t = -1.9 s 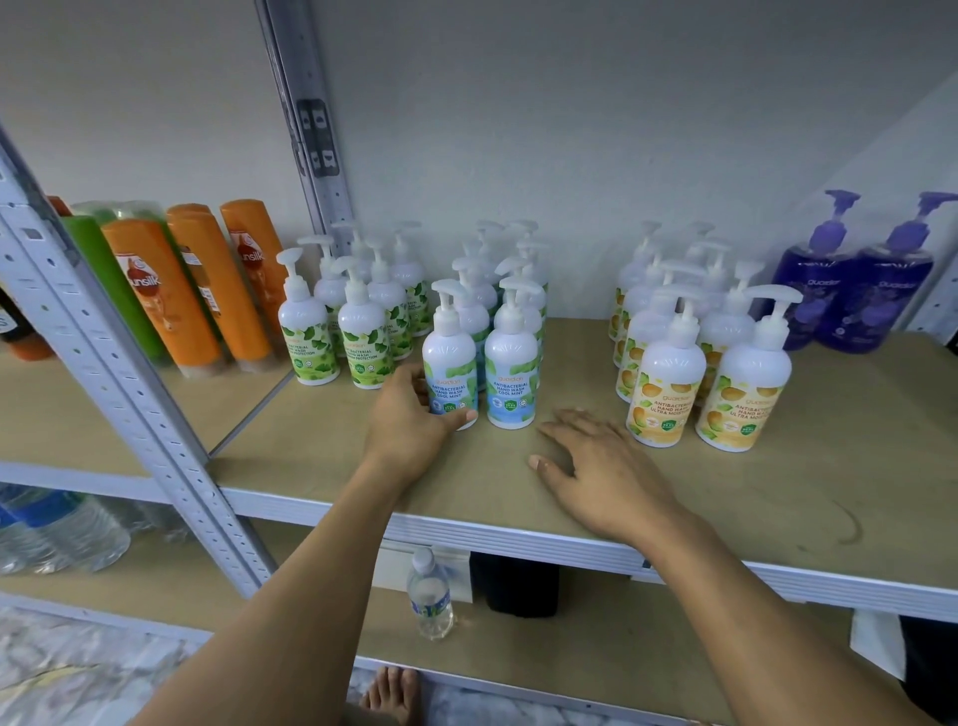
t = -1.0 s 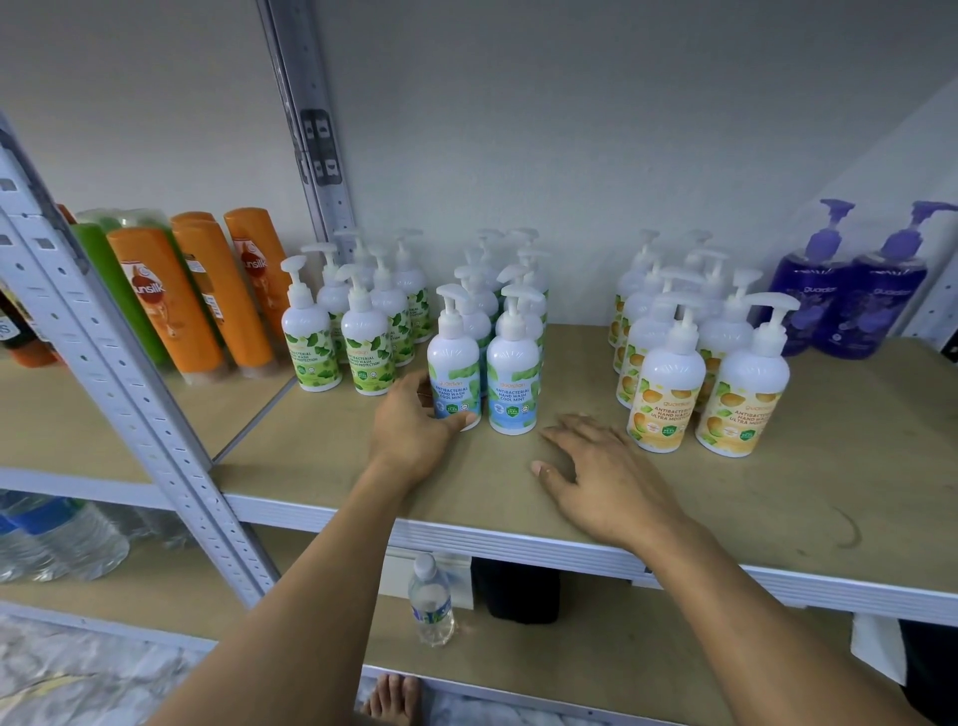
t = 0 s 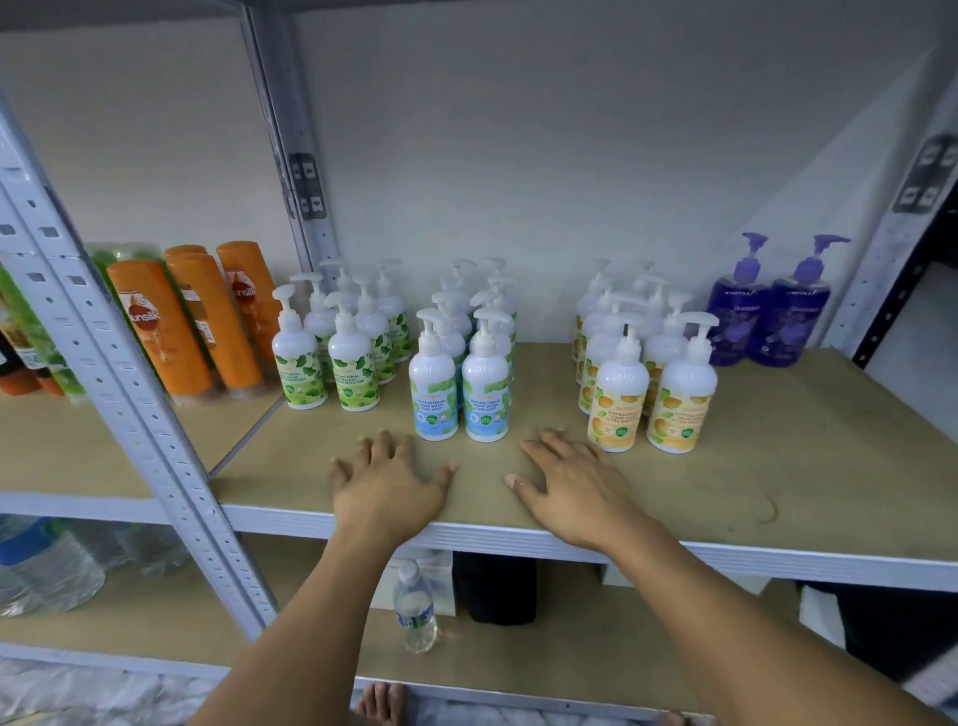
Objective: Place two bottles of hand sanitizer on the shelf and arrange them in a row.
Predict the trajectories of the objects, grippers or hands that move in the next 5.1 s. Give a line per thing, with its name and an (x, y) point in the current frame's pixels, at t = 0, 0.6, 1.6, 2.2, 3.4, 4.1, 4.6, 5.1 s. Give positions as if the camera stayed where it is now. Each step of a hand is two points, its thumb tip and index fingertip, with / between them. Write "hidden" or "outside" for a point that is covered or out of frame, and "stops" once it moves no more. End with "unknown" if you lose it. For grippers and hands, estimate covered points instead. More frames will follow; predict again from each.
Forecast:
white pump bottle with green label: hidden hidden hidden hidden outside (496, 573) (455, 539) (425, 429)
white pump bottle with green label: hidden hidden hidden hidden outside (608, 426) (583, 423) (581, 420)
left hand: (450, 456)/(407, 437) outside/(708, 649) outside unknown
right hand: (510, 472)/(524, 434) outside unknown

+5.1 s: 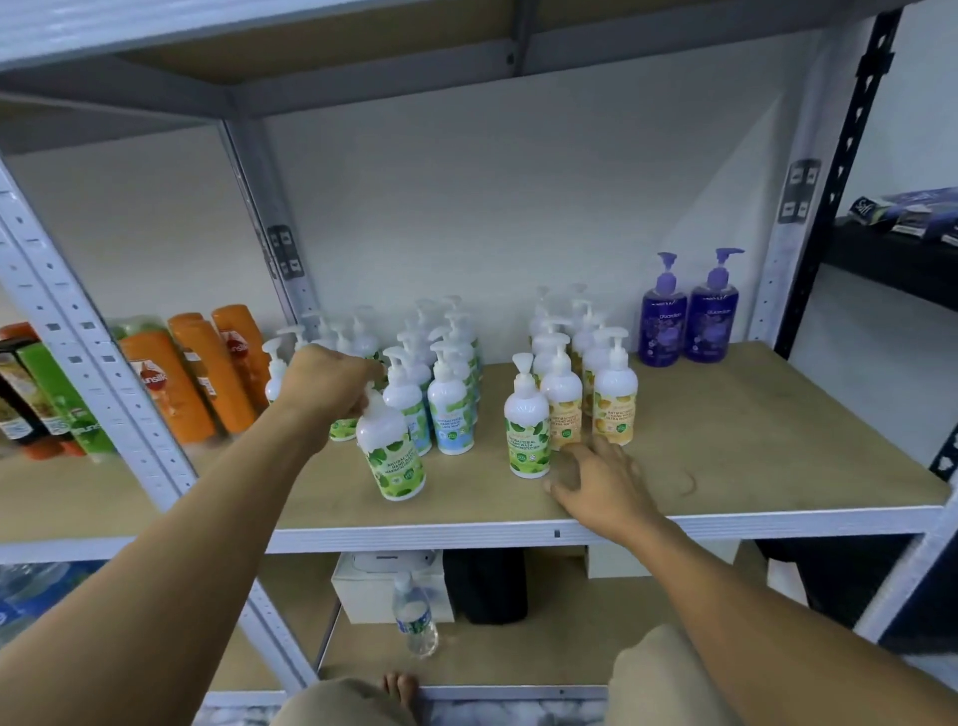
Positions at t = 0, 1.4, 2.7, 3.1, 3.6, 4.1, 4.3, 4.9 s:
white pump bottle with green label: (389, 446) (383, 440) (295, 438) (274, 426) (266, 424) stops
left hand: (375, 373)/(364, 387) (396, 477)/(375, 450) (313, 463)/(283, 438) (289, 449)/(257, 426) (300, 438)/(248, 432) (296, 436)/(253, 432) (291, 440)/(249, 428) (294, 443)/(235, 428)
right hand: (546, 481)/(561, 450) (520, 472)/(544, 458) (417, 495)/(414, 467) stops

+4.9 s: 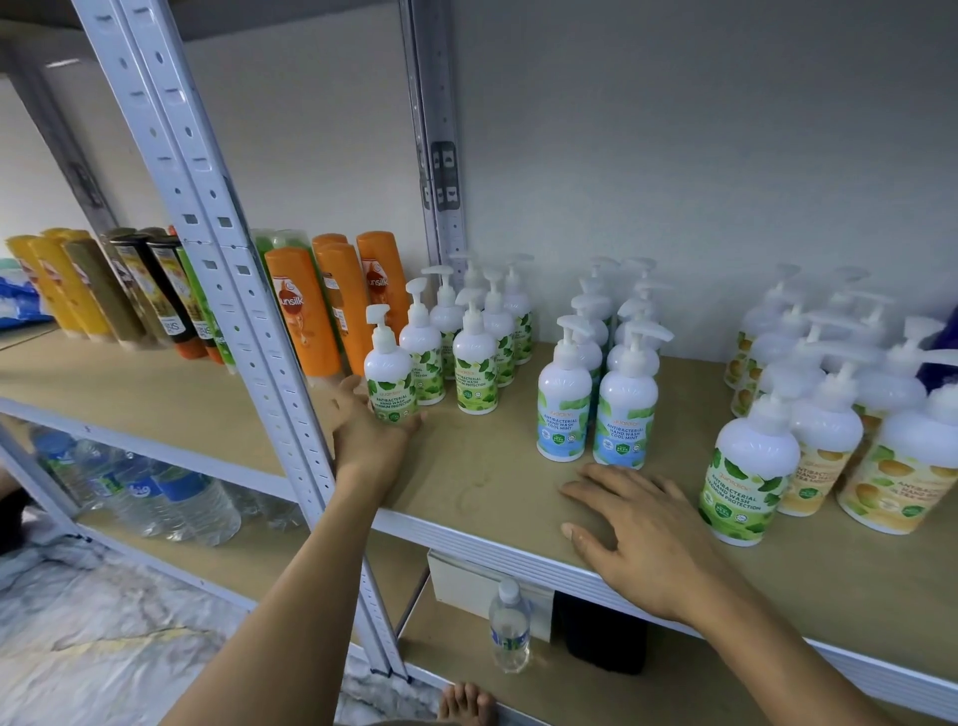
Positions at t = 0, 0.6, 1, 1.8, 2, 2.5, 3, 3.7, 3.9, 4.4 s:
white pump bottle with green label: (750, 470) (750, 470) (750, 470) (750, 470) (750, 470) (750, 470) (750, 470) (748, 458) (709, 464) (478, 406)
left hand: (423, 408)/(363, 376) (418, 415)/(380, 386) (420, 416)/(384, 388) (417, 415)/(389, 390) (417, 413)/(393, 390) (417, 414)/(388, 389) (517, 487)/(515, 454) (800, 520)/(728, 463) (747, 517)/(693, 457) (515, 442)/(475, 410)
right hand: (574, 524)/(561, 483) (574, 523)/(562, 482) (573, 523)/(560, 481) (574, 524)/(561, 481) (575, 523)/(561, 479) (577, 524)/(561, 479) (743, 604)/(726, 556) (818, 561)/(806, 534) (795, 553)/(783, 522) (673, 530)/(656, 502)

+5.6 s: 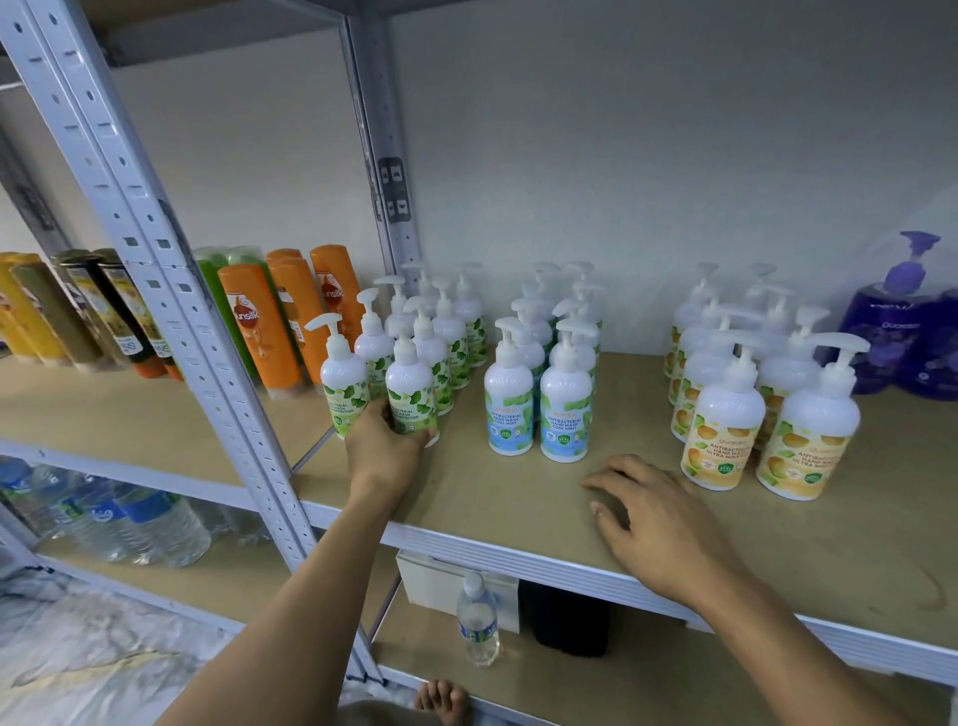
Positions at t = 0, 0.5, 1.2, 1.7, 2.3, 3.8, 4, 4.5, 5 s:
white pump bottle with green label: (346, 385) (346, 385) (346, 385) (346, 385) (346, 385) (346, 384) (362, 396) stops
left hand: (432, 428)/(407, 406) (428, 424)/(404, 405) (427, 421)/(399, 408) (428, 422)/(400, 408) (413, 429)/(392, 409) (371, 422)/(334, 402) (406, 425)/(372, 409) (417, 429)/(396, 412) (440, 485)/(414, 470)
right hand: (598, 502)/(586, 483) (598, 503)/(587, 484) (596, 502)/(587, 482) (590, 504)/(588, 473) (580, 503)/(584, 467) (577, 503)/(586, 452) (574, 504)/(585, 453) (577, 502)/(586, 451) (590, 519)/(600, 470)

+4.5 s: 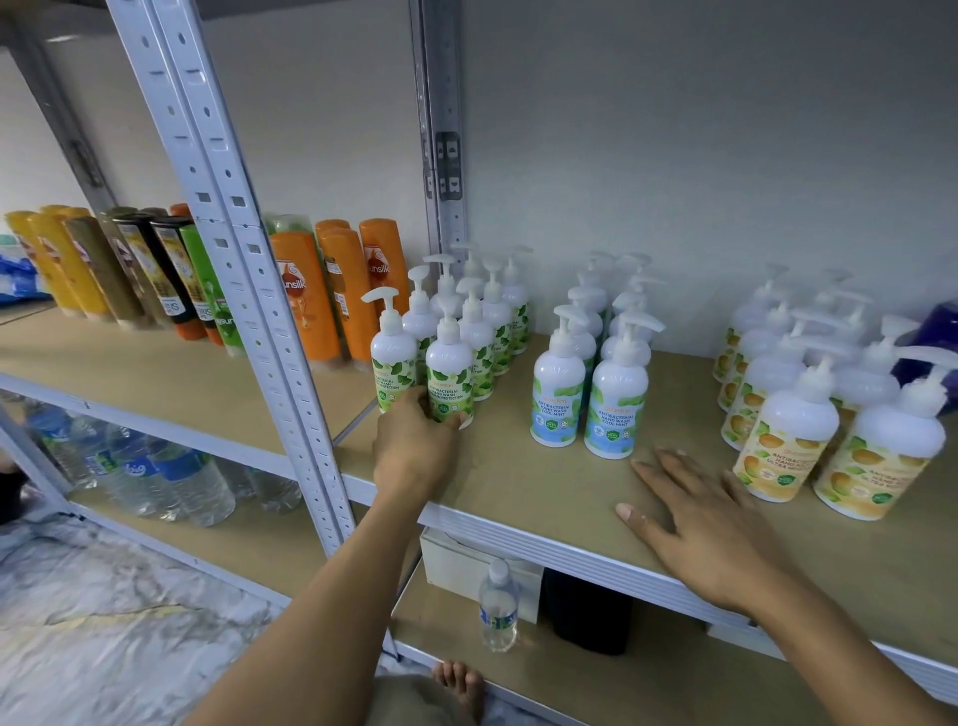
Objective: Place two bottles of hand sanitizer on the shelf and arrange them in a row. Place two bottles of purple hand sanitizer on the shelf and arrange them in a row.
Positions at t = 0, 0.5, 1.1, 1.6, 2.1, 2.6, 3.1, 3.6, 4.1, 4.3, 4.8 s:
white pump bottle with green label: (449, 374) (464, 389) stops
left hand: (462, 412)/(440, 393) (484, 471)/(455, 453) outside/(828, 700) unknown
right hand: (633, 501)/(635, 449) (642, 519)/(649, 469) outside unknown

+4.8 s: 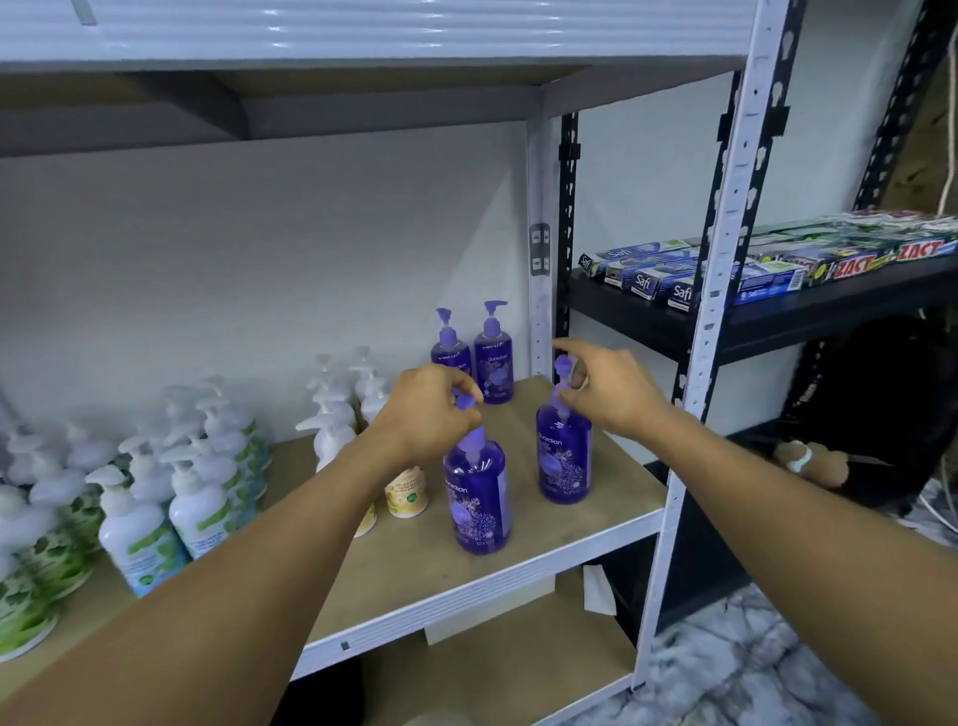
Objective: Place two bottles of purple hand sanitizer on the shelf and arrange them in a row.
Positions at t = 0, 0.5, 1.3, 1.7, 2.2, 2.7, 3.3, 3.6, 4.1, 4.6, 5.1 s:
purple pump bottle: (476, 488) (489, 438) (486, 440) (483, 437) (472, 420) (460, 393) stops
left hand: (471, 411)/(478, 404) (487, 375)/(487, 368) (389, 560)/(393, 532) (339, 582)/(326, 547) (343, 565)/(324, 515) (347, 554)/(321, 504) stops
right hand: (563, 392)/(557, 343) (556, 492)/(577, 455) (534, 493)/(556, 480) (463, 488)/(498, 439) (455, 458)/(491, 426) (444, 427)/(477, 392) (441, 428)/(482, 389) (447, 428)/(474, 391) (450, 427)/(474, 392) (453, 425)/(478, 390) (444, 457)/(475, 412)

